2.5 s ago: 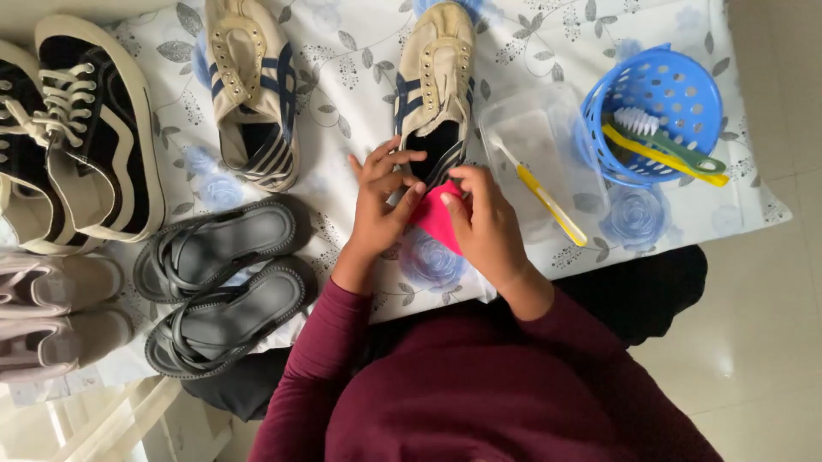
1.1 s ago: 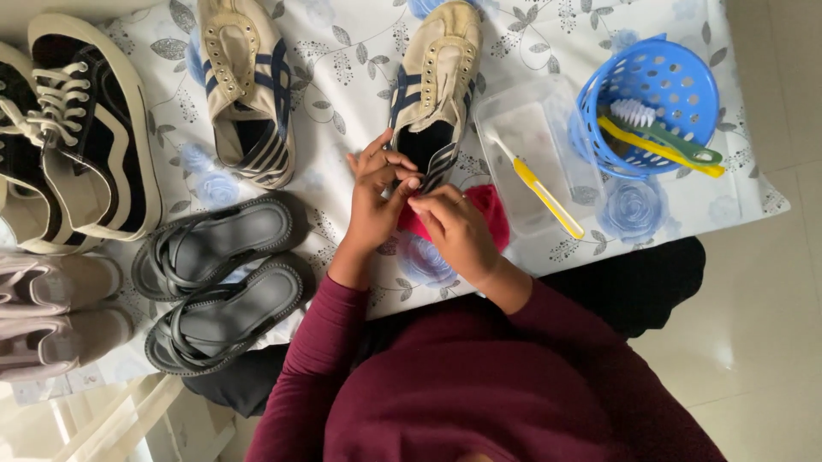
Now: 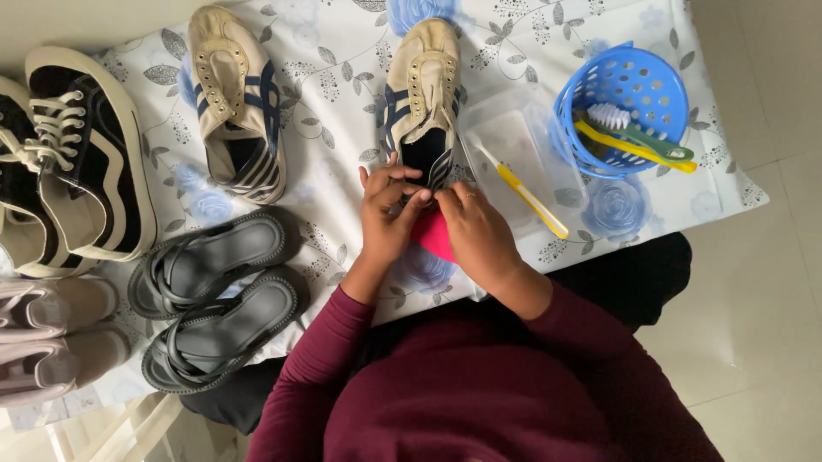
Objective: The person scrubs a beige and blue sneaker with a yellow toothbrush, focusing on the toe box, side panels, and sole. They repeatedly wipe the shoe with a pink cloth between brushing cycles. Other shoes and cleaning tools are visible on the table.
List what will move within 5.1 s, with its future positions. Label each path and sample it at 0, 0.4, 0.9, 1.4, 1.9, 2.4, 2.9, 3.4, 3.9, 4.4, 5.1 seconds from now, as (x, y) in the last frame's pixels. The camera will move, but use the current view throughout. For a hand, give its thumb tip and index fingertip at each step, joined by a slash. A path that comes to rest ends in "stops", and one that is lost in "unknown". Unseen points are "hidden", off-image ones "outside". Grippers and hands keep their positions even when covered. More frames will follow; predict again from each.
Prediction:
pink cloth: (435, 232) (444, 234) (465, 236) stops
yellow and white toothbrush: (519, 187) (519, 187) (510, 177) (520, 180) (510, 186) (515, 184) (523, 173) (500, 188) (512, 175) (521, 191) (477, 219)
left hand: (430, 192)/(425, 197) (436, 193)/(429, 197) (491, 221)/(483, 197) (501, 224)/(487, 193) (509, 233)/(484, 197) (508, 237)/(484, 198) (506, 239)/(480, 199) (506, 238)/(480, 199) (505, 237)/(482, 199) (432, 202)/(414, 183) (420, 203)/(405, 201)
right hand: (449, 209)/(440, 191) (453, 224)/(443, 182) (520, 197)/(522, 170) (526, 205)/(527, 176) (525, 219)/(511, 184) (529, 219)/(515, 175) (535, 211)/(525, 168) (522, 229)/(503, 190) (529, 218)/(514, 173) (531, 233)/(522, 181) (485, 255)/(478, 208)

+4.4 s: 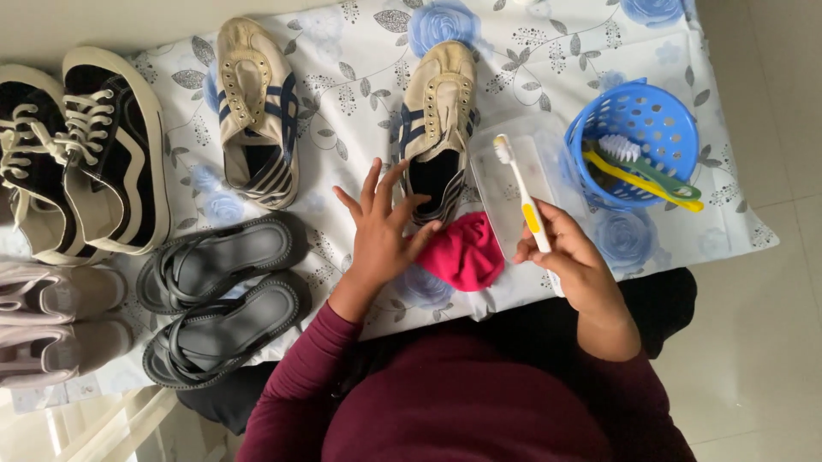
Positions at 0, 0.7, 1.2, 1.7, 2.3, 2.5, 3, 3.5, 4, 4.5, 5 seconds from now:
yellow and white toothbrush: (530, 214) (486, 239) (482, 256) (492, 227) (505, 217) (509, 212) (476, 231) (491, 224) (494, 222) (493, 222) (488, 219)
left hand: (442, 219)/(425, 199) (430, 219)/(416, 215) (415, 213)/(416, 211) (424, 207)/(412, 210) (424, 197)/(412, 206) (421, 196)/(410, 208) (418, 198)/(414, 209) stops
right hand: (539, 256)/(532, 204) (491, 275)/(487, 227) (488, 279)/(478, 240) (501, 239)/(490, 215) (515, 218)/(506, 201) (517, 214)/(512, 196) (483, 234)/(486, 221) (501, 226)/(500, 219) (504, 221)/(501, 217) (502, 222)/(500, 218) (494, 218)/(494, 212)

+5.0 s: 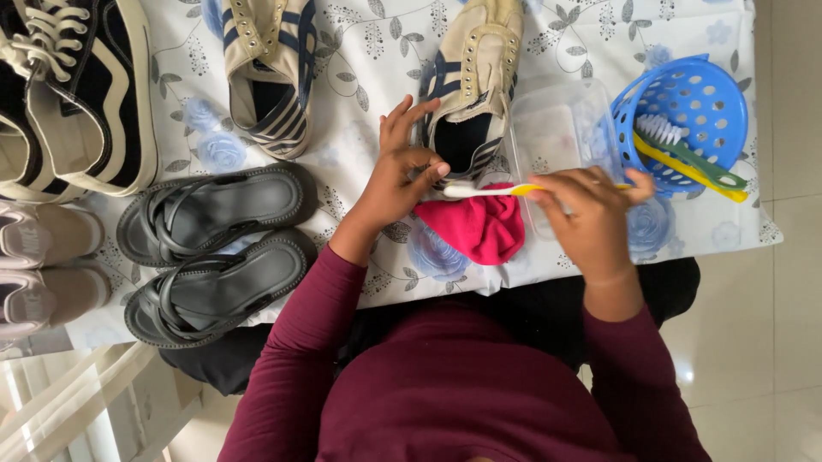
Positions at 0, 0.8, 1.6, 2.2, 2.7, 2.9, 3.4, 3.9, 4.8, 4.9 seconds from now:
beige and blue sneaker: (473, 92) (473, 92) (473, 90) (472, 92) (470, 93) (470, 93) (469, 94) (462, 106) (448, 117) (446, 120)
yellow and white toothbrush: (521, 190) (525, 188) (524, 186) (525, 193) (531, 195) (518, 192) (534, 187) (531, 194) (496, 215) (508, 213)
left hand: (450, 164)/(442, 177) (450, 166)/(443, 177) (450, 167)/(443, 177) (457, 171)/(451, 183) (457, 176)/(455, 177) (451, 179)/(450, 169) (449, 167)/(427, 164) (446, 169)/(421, 182) (461, 195)/(433, 200) (459, 203)/(433, 202)
right hand: (529, 189)/(529, 182) (533, 188)/(534, 179) (534, 186)/(535, 179) (535, 191)/(534, 186) (540, 196)/(539, 190) (523, 192)/(526, 185) (542, 186)/(543, 181) (538, 191)/(539, 185) (489, 220)/(495, 209) (507, 218)/(510, 207)

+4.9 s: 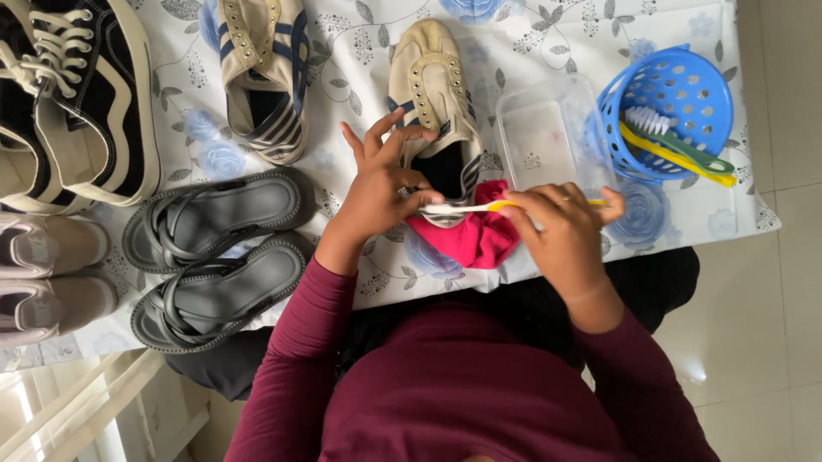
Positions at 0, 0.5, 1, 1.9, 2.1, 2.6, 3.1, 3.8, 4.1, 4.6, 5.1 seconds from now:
yellow and white toothbrush: (497, 205) (498, 204) (498, 205) (514, 204) (487, 205) (497, 203) (502, 200) (496, 206) (538, 202) (566, 188) (566, 194)
right hand: (496, 211)/(499, 200) (503, 211)/(502, 201) (504, 207)/(504, 200) (521, 203)/(522, 198) (492, 204)/(494, 199) (504, 202)/(508, 196) (507, 203)/(509, 198) (504, 207)/(506, 200) (545, 203)/(550, 197) (589, 198)/(571, 177) (584, 210)/(572, 184)

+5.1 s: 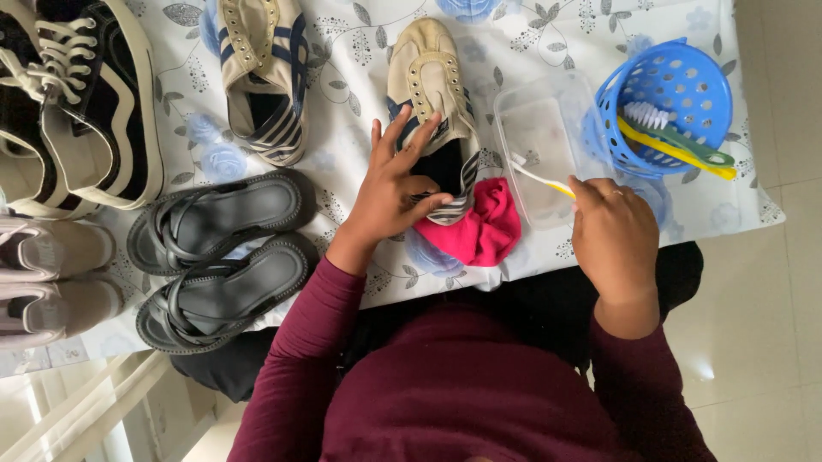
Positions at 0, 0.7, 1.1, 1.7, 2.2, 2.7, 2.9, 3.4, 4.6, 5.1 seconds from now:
pink cloth: (477, 230) (458, 231) (445, 220) (450, 225) (455, 228) (479, 234) stops
left hand: (460, 198)/(439, 196) (450, 193)/(435, 204) (444, 197)/(432, 202) (444, 216)/(436, 212) (445, 218)/(435, 207) (444, 145)/(450, 117) (419, 126)/(428, 129) (407, 128)/(410, 142) (531, 210)/(510, 156) (528, 209)/(509, 148)
right hand: (583, 206)/(571, 180) (469, 233)/(471, 219) (438, 202)/(439, 198) (453, 197)/(457, 196) (471, 212)/(468, 200) (444, 216)/(451, 207) (466, 208)/(465, 205) (506, 187)/(487, 189) (574, 205)/(567, 175) (575, 211)/(571, 186)

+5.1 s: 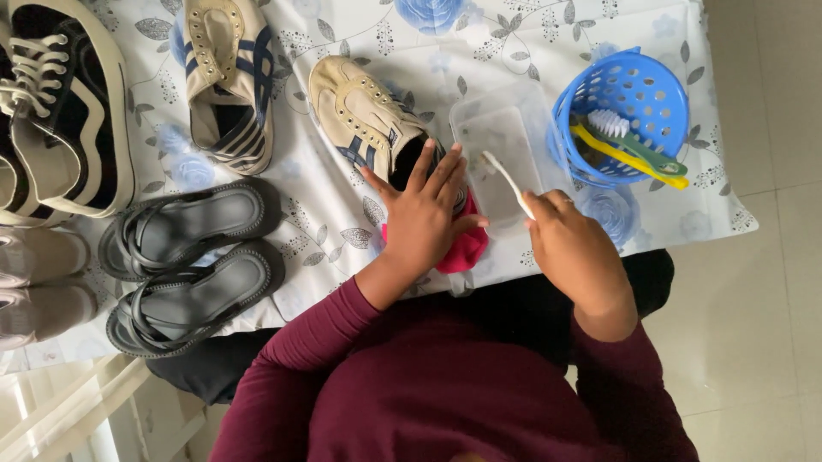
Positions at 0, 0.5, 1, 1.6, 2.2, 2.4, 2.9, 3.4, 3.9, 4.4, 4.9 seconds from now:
yellow and white toothbrush: (528, 209) (505, 228) (519, 229) (528, 219) (514, 201) (509, 206) (504, 211) (466, 206) (458, 207) (456, 205) (466, 200)
left hand: (485, 221)/(463, 161) (479, 219)/(460, 160) (437, 209)/(429, 176) (438, 198)/(433, 204) (438, 194)/(431, 199) (444, 197)/(438, 197) (447, 193)/(433, 203) stops
right hand: (528, 224)/(526, 199) (508, 247)/(501, 222) (516, 243)/(508, 210) (534, 241)/(525, 210) (533, 194)/(510, 193) (514, 208)/(512, 194) (512, 211)/(512, 204) (480, 198)/(473, 209) (471, 202)/(462, 214) (466, 201)/(461, 212) (481, 195)/(475, 203)

